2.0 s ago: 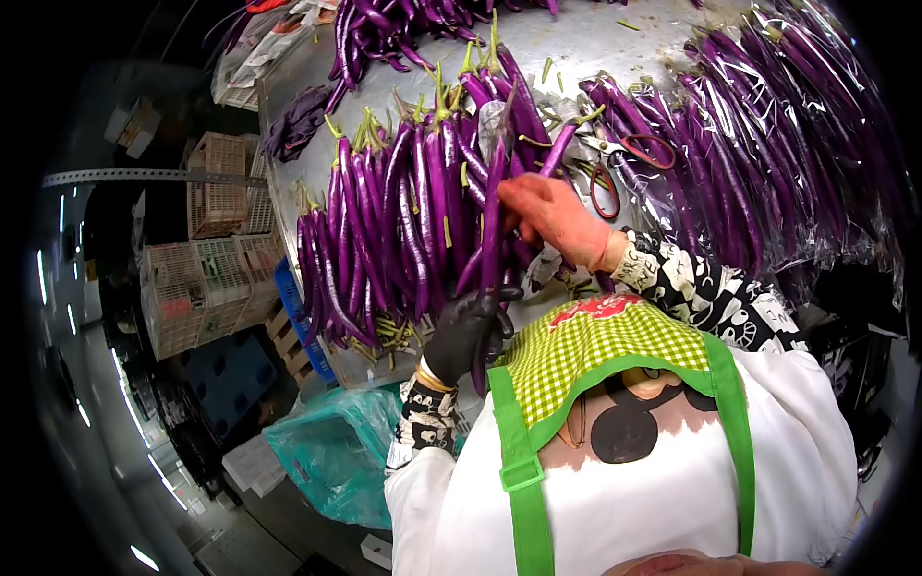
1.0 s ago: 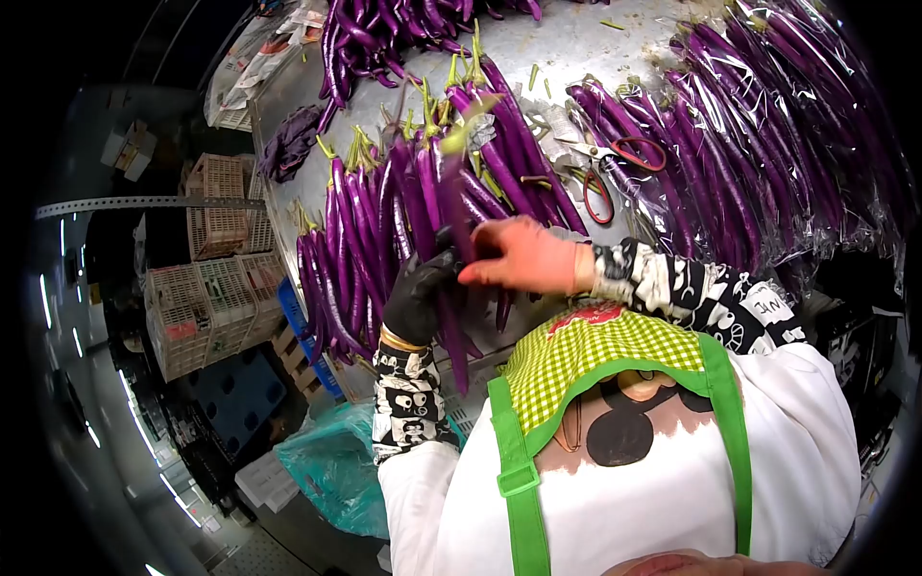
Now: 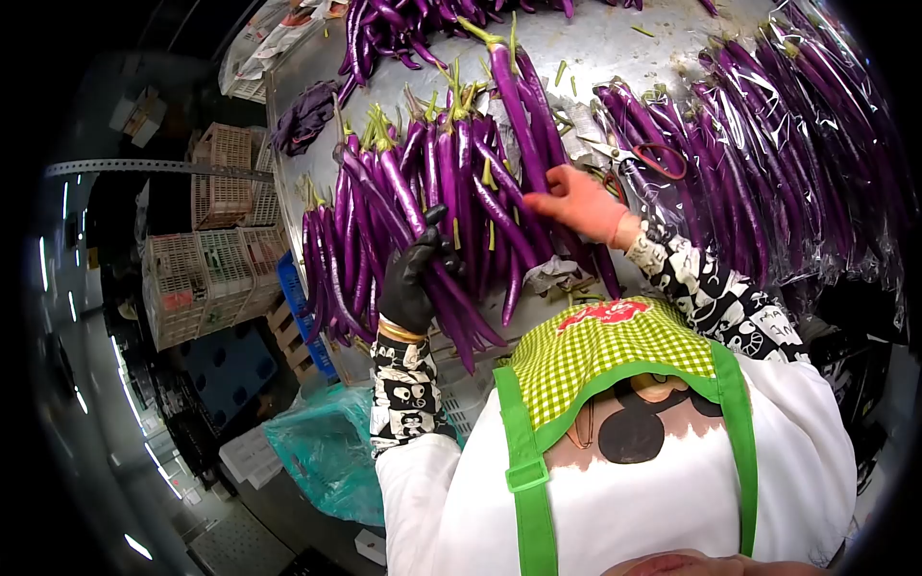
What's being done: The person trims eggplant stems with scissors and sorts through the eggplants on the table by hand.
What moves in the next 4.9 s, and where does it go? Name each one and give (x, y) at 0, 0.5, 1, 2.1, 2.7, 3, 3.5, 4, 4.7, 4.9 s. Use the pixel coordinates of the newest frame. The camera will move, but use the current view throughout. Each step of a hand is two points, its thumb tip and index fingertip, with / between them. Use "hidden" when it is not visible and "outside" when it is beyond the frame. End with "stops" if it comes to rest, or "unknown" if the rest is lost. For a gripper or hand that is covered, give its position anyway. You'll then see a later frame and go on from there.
red-handled scissors: (631, 163) (631, 163) (631, 163) (631, 163) (631, 163) (631, 163) (631, 163) (610, 171) (630, 165) (611, 189)
bunch of long purple eggplants: (421, 252) (433, 237) (405, 225) (420, 256) (412, 256) (462, 262) (454, 269) (441, 271) (435, 274) (445, 278)
left hand: (427, 248)/(441, 219) (426, 225)/(446, 206) (428, 241)/(438, 223) (427, 271)/(449, 244) (415, 259)/(439, 230) (444, 303)/(452, 270) (445, 319)/(465, 274) (446, 355)/(456, 309) (429, 335)/(447, 283) (441, 343)/(458, 288)
right hand: (531, 199)/(551, 185) (490, 249)/(513, 234) (474, 212)/(470, 137) (505, 231)/(526, 210) (534, 202)/(521, 199) (508, 247)/(502, 246) (604, 116)/(588, 76) (631, 184)/(635, 143) (624, 177)/(622, 151) (602, 234)/(591, 196)

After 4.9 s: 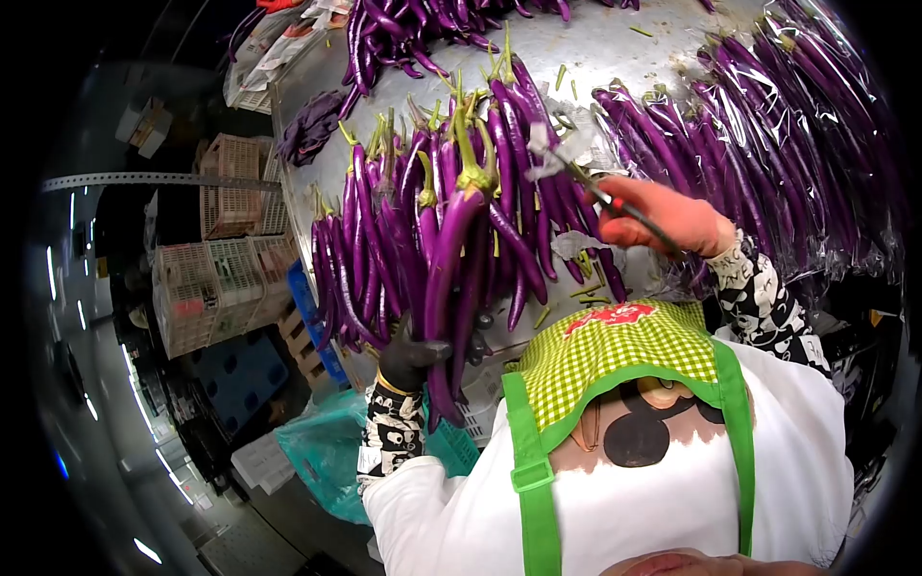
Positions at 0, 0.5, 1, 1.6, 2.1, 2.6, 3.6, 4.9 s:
red-handled scissors: (605, 199) (600, 227) (598, 221) (593, 234) (576, 250) (581, 243) (614, 164) (628, 184)
bunch of long purple eggplants: (448, 288) (454, 302) (449, 299) (461, 296) (462, 289) (462, 286) (395, 222) hidden
left hand: (445, 352)/(462, 297) (462, 365)/(469, 312) (456, 351)/(443, 309) (476, 353)/(467, 307) (480, 341)/(467, 295) (478, 342)/(464, 292) (432, 266)/(428, 239) (481, 241)/(447, 221)
right hand: (602, 241)/(592, 202) (591, 257)/(580, 220) (594, 244)/(587, 206) (587, 250)/(581, 222) (576, 283)/(561, 269) (582, 271)/(572, 257) (613, 216)/(620, 164) (480, 47)/(485, 17)

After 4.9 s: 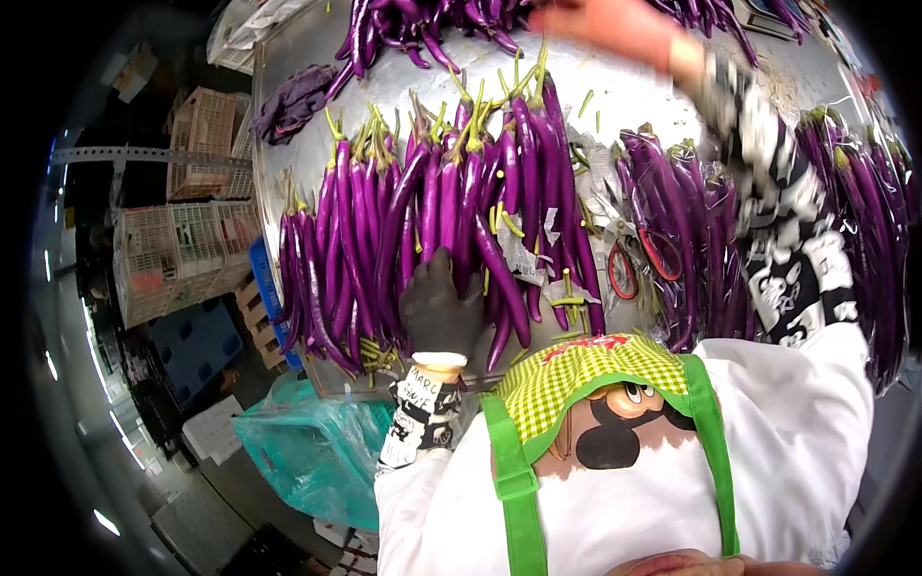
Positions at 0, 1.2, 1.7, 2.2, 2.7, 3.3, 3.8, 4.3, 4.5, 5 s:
bunch of long purple eggplants: (447, 230) (395, 256) (440, 232) (354, 292) (423, 273) (438, 261) (468, 265) (465, 273) (421, 258) (431, 274)
left hand: (477, 276)/(443, 250) (433, 261)/(427, 243) (465, 256)/(431, 238) (362, 287)/(390, 258) (402, 258)/(422, 248) (406, 279)/(425, 261) (444, 272)/(458, 252) (465, 265)/(479, 248) (395, 245)/(419, 223) (394, 254)/(411, 236)
right hand: (528, 70)/(536, 29) (538, 312)/(536, 272) (515, 294)/(503, 268) (520, 314)/(521, 256) (519, 215)/(537, 196) (473, 216)/(498, 182) (487, 237)/(488, 214) (518, 306)/(502, 276) (551, 348)/(550, 334) (531, 339)/(517, 322)

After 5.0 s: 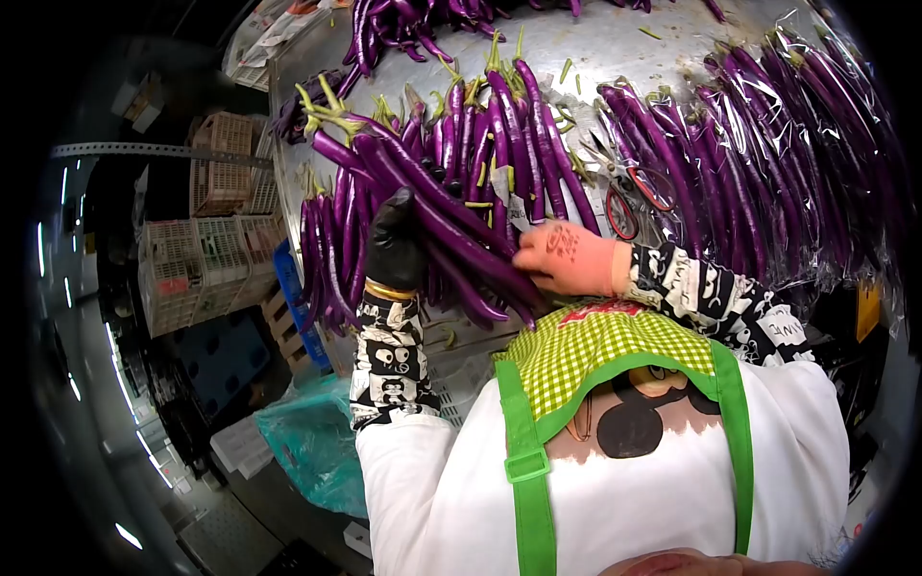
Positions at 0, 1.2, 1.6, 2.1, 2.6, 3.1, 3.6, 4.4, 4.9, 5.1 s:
red-handled scissors: (625, 184) (612, 209) (584, 244) (571, 252) (589, 258) (582, 252) (572, 246) (563, 239) (607, 186) (594, 160)
bunch of long purple eggplants: (429, 219) (430, 269) (444, 282) (446, 277) (448, 281) (453, 285) (454, 296) (459, 295) (385, 244) (381, 220)
crumpled grey paper: hidden (559, 139) (510, 209) (514, 226) (535, 245) (543, 249) stops
left hand: (393, 200)/(408, 183) (433, 291)/(432, 260) (455, 304)/(453, 273) (464, 314)/(461, 275) (465, 320)/(462, 282) (467, 329)/(467, 291) (468, 344)/(475, 306) (472, 339)/(472, 300) (381, 258)/(391, 236) (356, 202)/(385, 188)
right hand: (535, 284)/(519, 268) (613, 258)/(601, 212) (585, 276)/(574, 228) (571, 278)/(565, 243) (593, 272)/(581, 247) (586, 269)/(583, 252) (575, 259)/(559, 233) (569, 263)/(550, 254) (605, 195)/(618, 168) (587, 195)/(600, 155)

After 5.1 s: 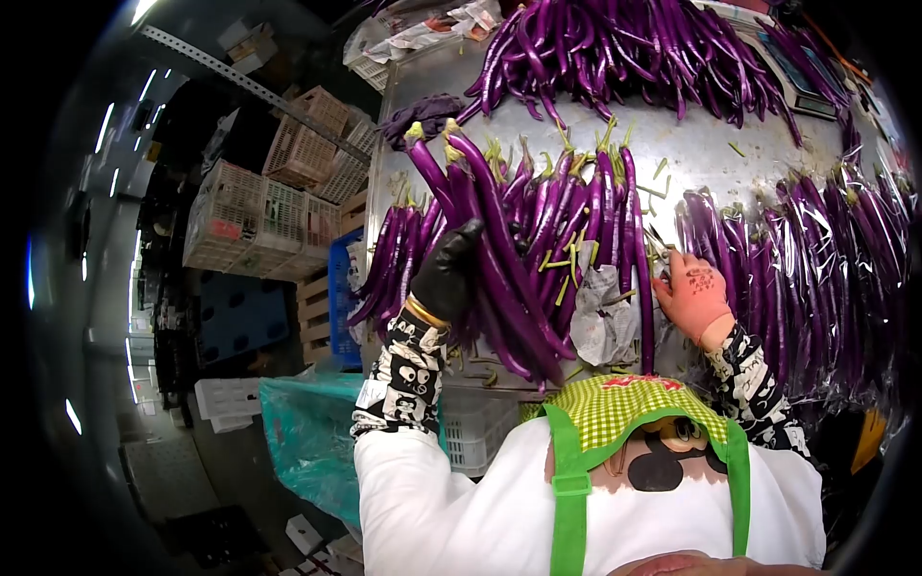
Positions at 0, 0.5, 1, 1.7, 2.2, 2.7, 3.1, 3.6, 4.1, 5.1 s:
red-handled scissors: (666, 256) (682, 280) stops
bunch of long purple eggplants: (487, 252) (570, 242) (659, 163) hidden hidden hidden hidden hidden hidden hidden
long purple eggplant: hidden hidden (515, 254) (450, 251) hidden hidden hidden hidden hidden hidden
bunch of long purple eggplants: hidden hidden hidden hidden hidden (609, 217) (553, 254) (463, 273) (545, 288) (529, 286)
left hand: (471, 229)/(499, 226) (517, 211)/(548, 196) (506, 209)/(538, 193) (431, 239)/(461, 228) (386, 260)/(380, 246) (449, 246)/(438, 227) (570, 280)/(575, 257) (473, 251)/(495, 232) (553, 283)/(568, 269) (529, 280)/(548, 264)
right hand: (655, 285)/(674, 254) (579, 323)/(572, 266) (648, 225)/(655, 197) (704, 19)/outside (705, 45)/(711, 25) (600, 237)/(625, 220) (568, 303)/(574, 282) (589, 265)/(601, 260) (564, 301)/(578, 311) (608, 268)/(609, 271)

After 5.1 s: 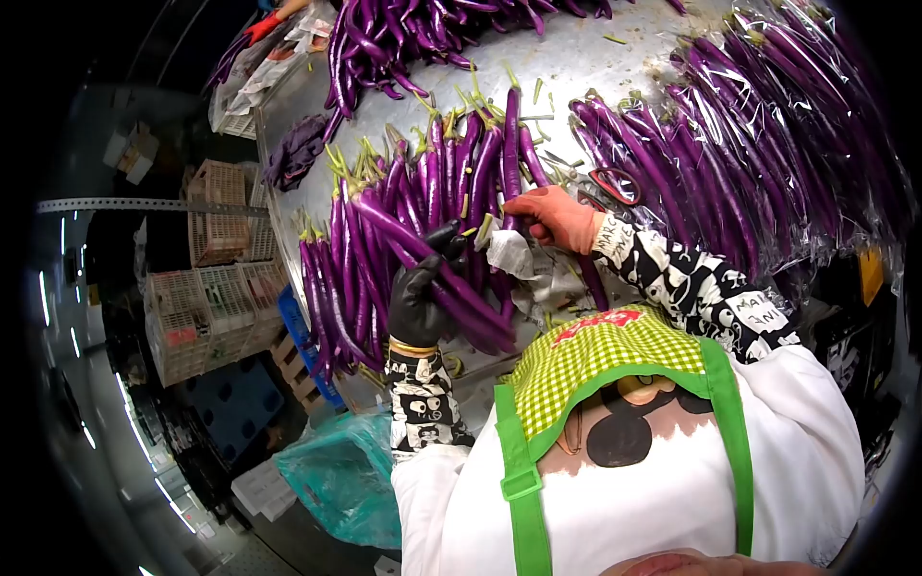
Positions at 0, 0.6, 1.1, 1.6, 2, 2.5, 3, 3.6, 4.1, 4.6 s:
red-handled scissors: (602, 187) (602, 187) (602, 187) (602, 187) (602, 187) (602, 187) (585, 201) (567, 239) (566, 255) (574, 259)
bunch of long purple eggplants: (429, 266) (416, 249) (402, 280) (423, 272) (425, 268) (414, 244) (429, 268) (447, 297) (457, 298) (458, 291)
left hand: (425, 261)/(440, 236) (402, 222)/(406, 201) (381, 273)/(398, 248) (389, 259)/(404, 241) (381, 245)/(398, 226) (364, 229)/(389, 210) (419, 290)/(429, 281) (463, 331)/(457, 299) (480, 332)/(471, 296) (478, 327)/(463, 297)
right hand: (508, 212)/(515, 213) (515, 315)/(506, 284) (556, 219)/(572, 203) (529, 198)/(549, 165) (487, 224)/(493, 167) (521, 321)/(499, 283) (605, 212)/(595, 169) (555, 276)/(547, 228) (557, 278)/(549, 249) (560, 268)/(572, 275)

